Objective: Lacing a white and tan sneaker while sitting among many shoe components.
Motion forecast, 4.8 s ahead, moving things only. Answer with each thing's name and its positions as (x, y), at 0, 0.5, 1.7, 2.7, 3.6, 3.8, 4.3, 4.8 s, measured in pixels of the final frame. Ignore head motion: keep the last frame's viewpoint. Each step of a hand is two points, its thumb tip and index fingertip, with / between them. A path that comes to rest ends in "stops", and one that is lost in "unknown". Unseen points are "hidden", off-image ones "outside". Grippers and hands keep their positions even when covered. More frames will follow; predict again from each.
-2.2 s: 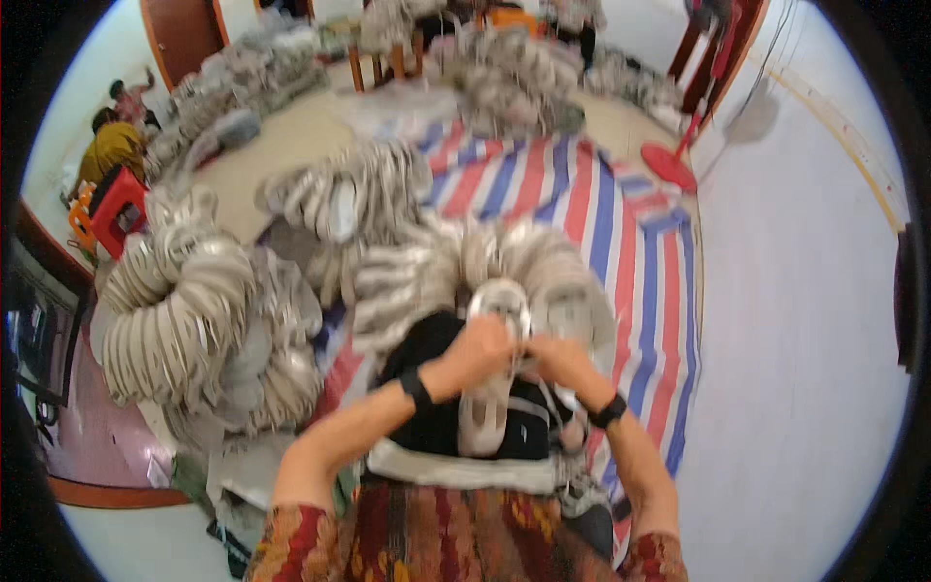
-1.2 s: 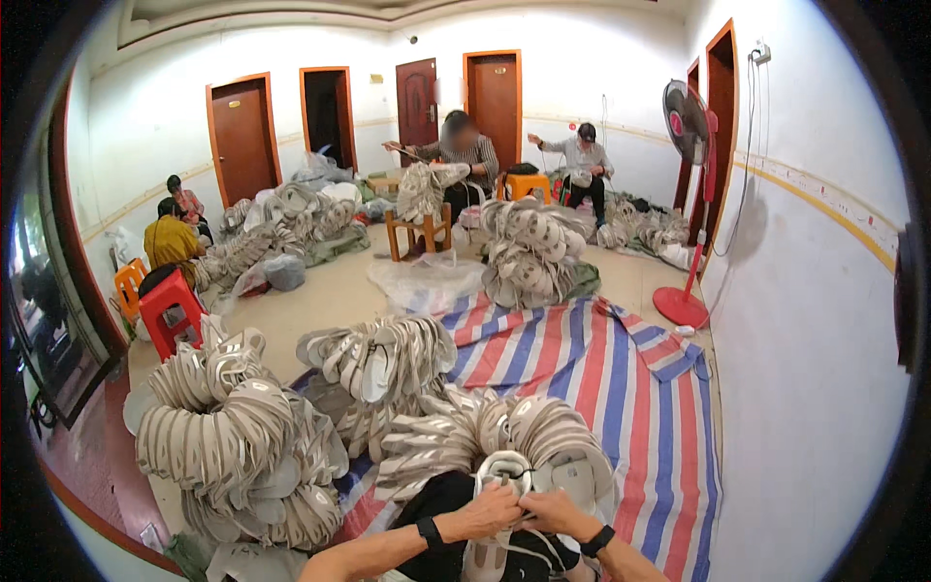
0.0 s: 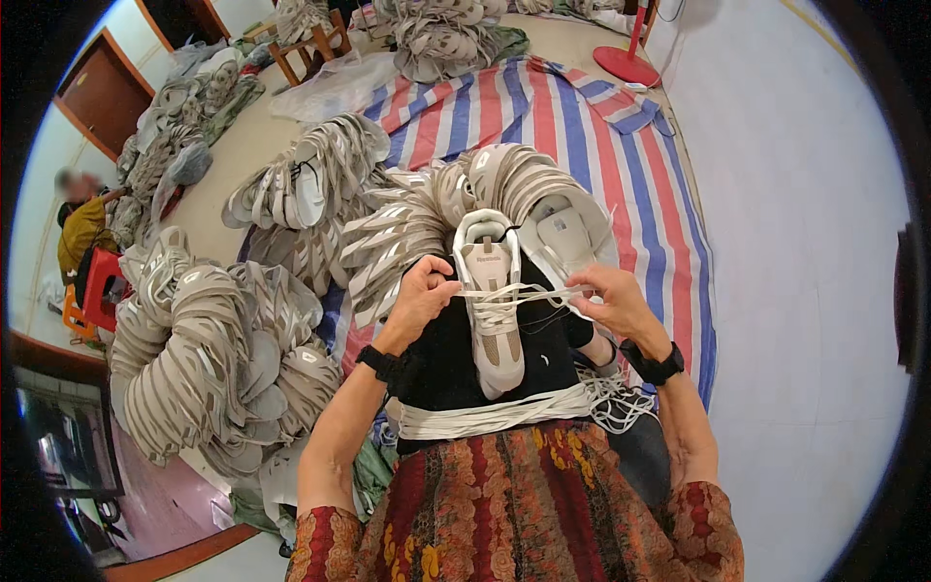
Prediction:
white shoelace: (498, 297) (493, 298) (488, 294) (492, 298) (489, 310) (491, 308) (495, 309) (471, 306)
left hand: (458, 284)/(449, 273) (405, 293)/(394, 289) (336, 292)/(333, 284) (316, 369)/(319, 372) (229, 383)/(231, 372) (361, 289)/(357, 272) (505, 273)/(507, 275) (452, 295)/(454, 300)
right hand: (577, 295)/(575, 282) (556, 310)/(555, 303) (534, 297)/(533, 280) (687, 259)/(690, 263) (641, 298)/(631, 281) (526, 291)/(521, 288) (518, 285)/(520, 286) (487, 288)/(483, 279)

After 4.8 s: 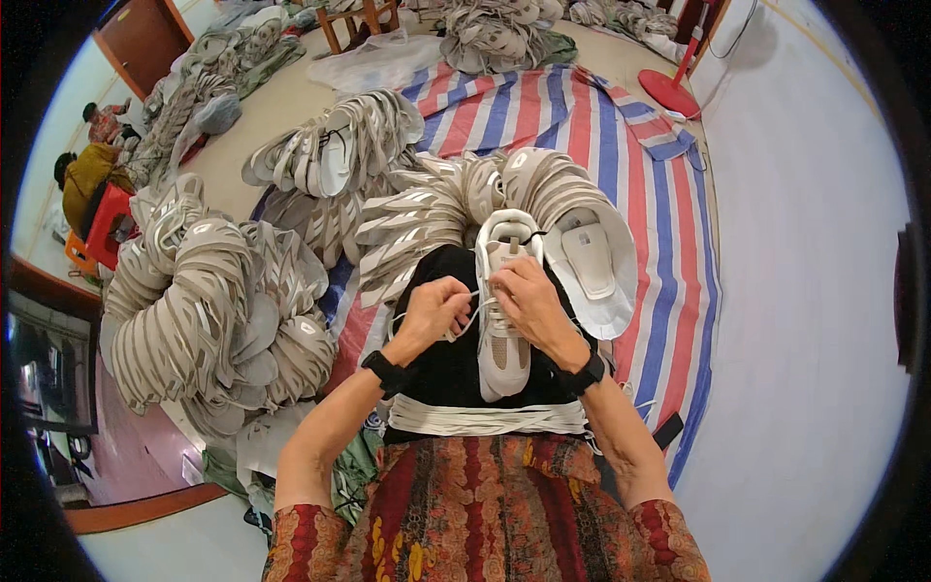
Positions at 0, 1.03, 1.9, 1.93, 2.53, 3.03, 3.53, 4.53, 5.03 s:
white shoelace: (487, 306) (477, 304) (537, 297) (539, 297) (512, 297) (505, 306) (510, 306) (501, 308) (499, 308)
left hand: (467, 291)/(468, 297) (478, 301)/(481, 277) (525, 291)/(528, 287) (524, 290)/(527, 286) (497, 283)/(498, 279) (444, 245)/(454, 235) (513, 253)/(507, 242) (519, 256)/(515, 255) (514, 269)/(516, 262)
right hand: (505, 290)/(502, 281) (493, 301)/(493, 297) (544, 294)/(540, 274) (544, 293)/(540, 275) (517, 300)/(516, 285) (520, 295)/(524, 291) (536, 293)/(537, 286) (528, 293)/(530, 291) (514, 294)/(515, 291)

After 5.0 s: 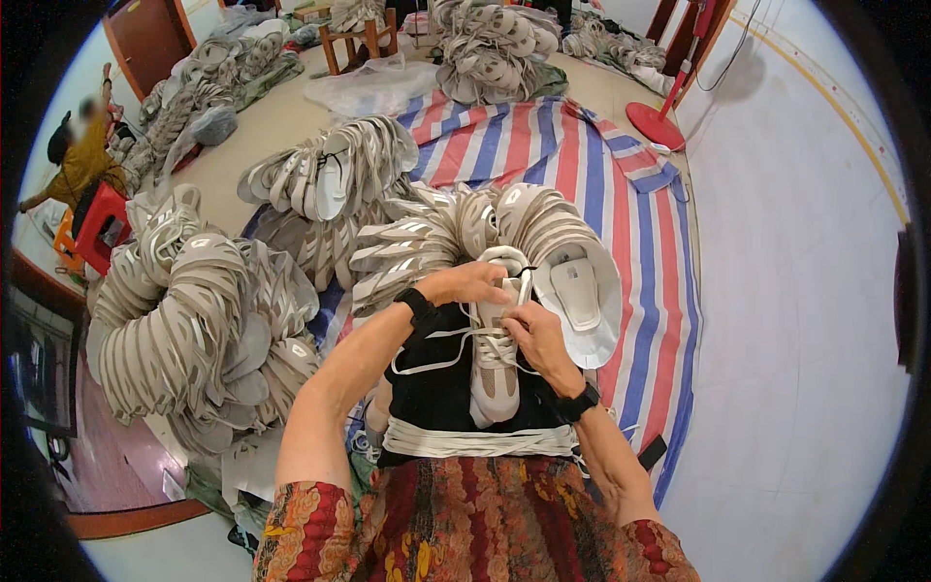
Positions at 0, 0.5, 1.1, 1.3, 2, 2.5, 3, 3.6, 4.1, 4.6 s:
white shoelace: (495, 338) (494, 338) (496, 338) (496, 338) (495, 335) (495, 335) (499, 332) (500, 335) (507, 319) (495, 334)
left hand: (507, 300)/(508, 294) (512, 294)/(502, 294) (485, 250)/(496, 252) (466, 254)/(473, 233) (491, 318)/(487, 312) (486, 317)/(484, 315) (484, 315)/(482, 309) (489, 318)/(491, 316) (480, 320)/(482, 315) (482, 315)/(469, 315)
right hand: (507, 324)/(508, 322) (507, 321)/(510, 317) (437, 378)/(440, 370) (514, 323)/(522, 319) (491, 347)/(498, 348) (493, 348)/(501, 349) (514, 323)/(516, 318) (509, 319)/(514, 320) (612, 283)/(618, 289) (511, 317)/(516, 308)

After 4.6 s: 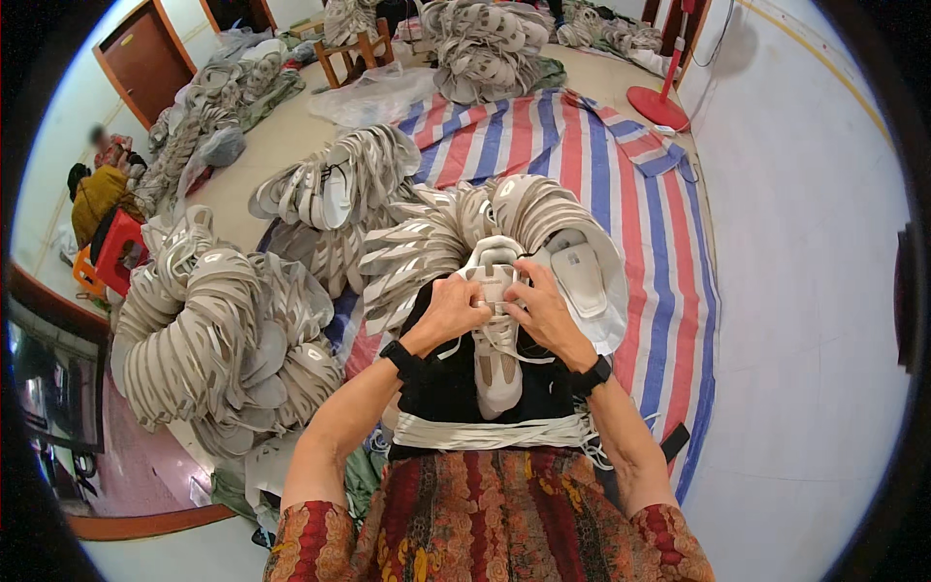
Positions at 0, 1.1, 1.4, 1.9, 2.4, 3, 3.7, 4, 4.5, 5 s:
left hand: (482, 307)/(470, 308) (483, 319)/(480, 314) (471, 306)/(466, 307) (371, 297)/(368, 287) (468, 323)/(472, 319) (466, 319)/(456, 315) (450, 294)/(447, 284) (470, 294)/(466, 283) (380, 287)/(371, 281) (489, 299)/(491, 289)
right hand: (510, 307)/(515, 297) (526, 297)/(530, 290) (566, 284)/(569, 278) (593, 284)/(591, 267) (569, 278)/(574, 270) (513, 302)/(519, 300) (543, 355)/(538, 332) (535, 326)/(538, 330) (529, 315)/(529, 313) (524, 300)/(529, 292)

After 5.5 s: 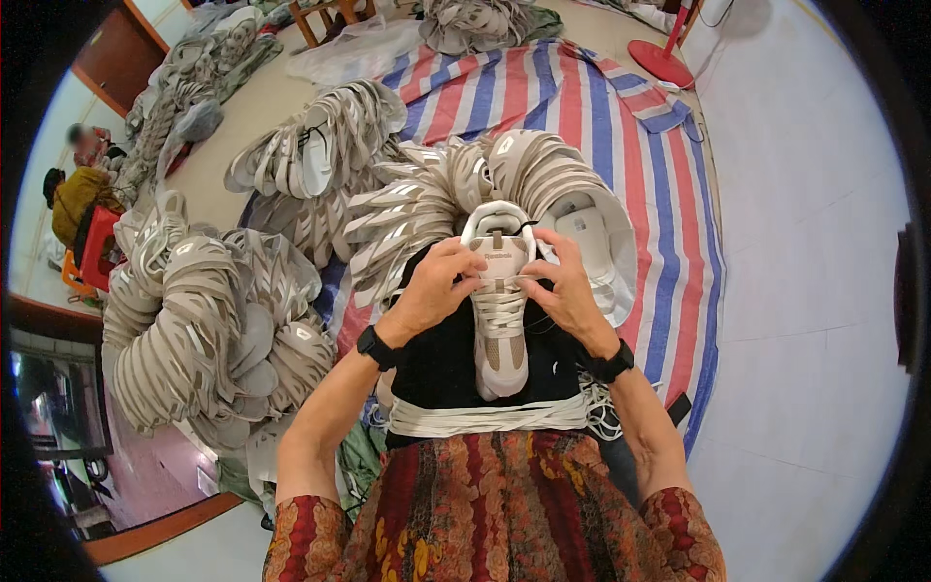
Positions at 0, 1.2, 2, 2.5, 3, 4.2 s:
left hand: (480, 282)/(478, 267) (483, 273)/(471, 282) (492, 277)/(483, 277) (472, 283)/(461, 283) (470, 280)/(461, 288) (297, 356)/(299, 358)
right hand: (524, 283)/(530, 274) (514, 282)/(519, 286) (521, 280)/(528, 298) (500, 286)/(507, 293) (511, 277)/(520, 282) (707, 292)/(708, 297)

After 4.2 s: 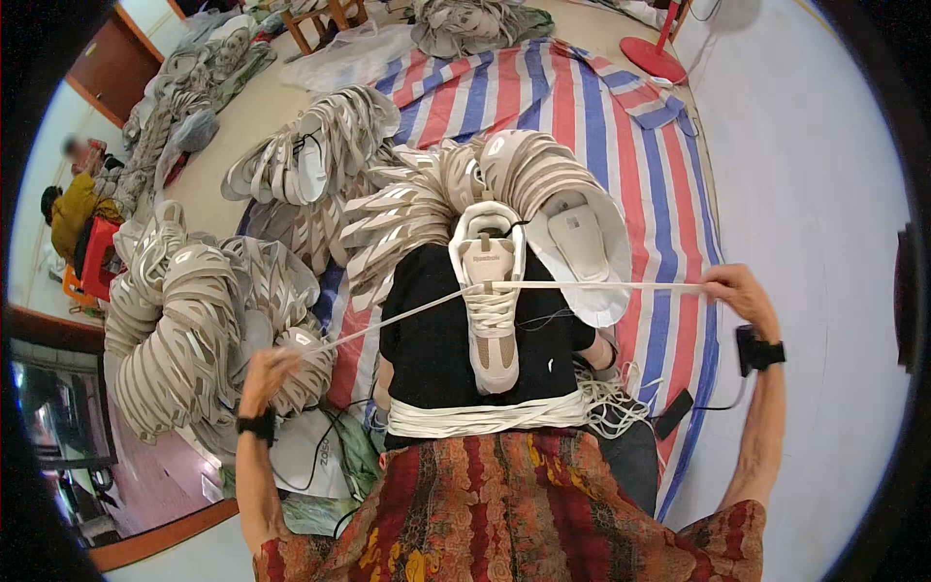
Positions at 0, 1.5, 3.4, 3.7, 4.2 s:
left hand: (296, 361)/(298, 362) (497, 262)/(500, 269) (479, 284)/(473, 284) (470, 282)/(462, 279) (454, 307)/(445, 303)
right hand: (703, 286)/(705, 291) (521, 284)/(517, 284) (492, 288)/(484, 276) (524, 270)/(527, 271) (535, 274)/(526, 255)

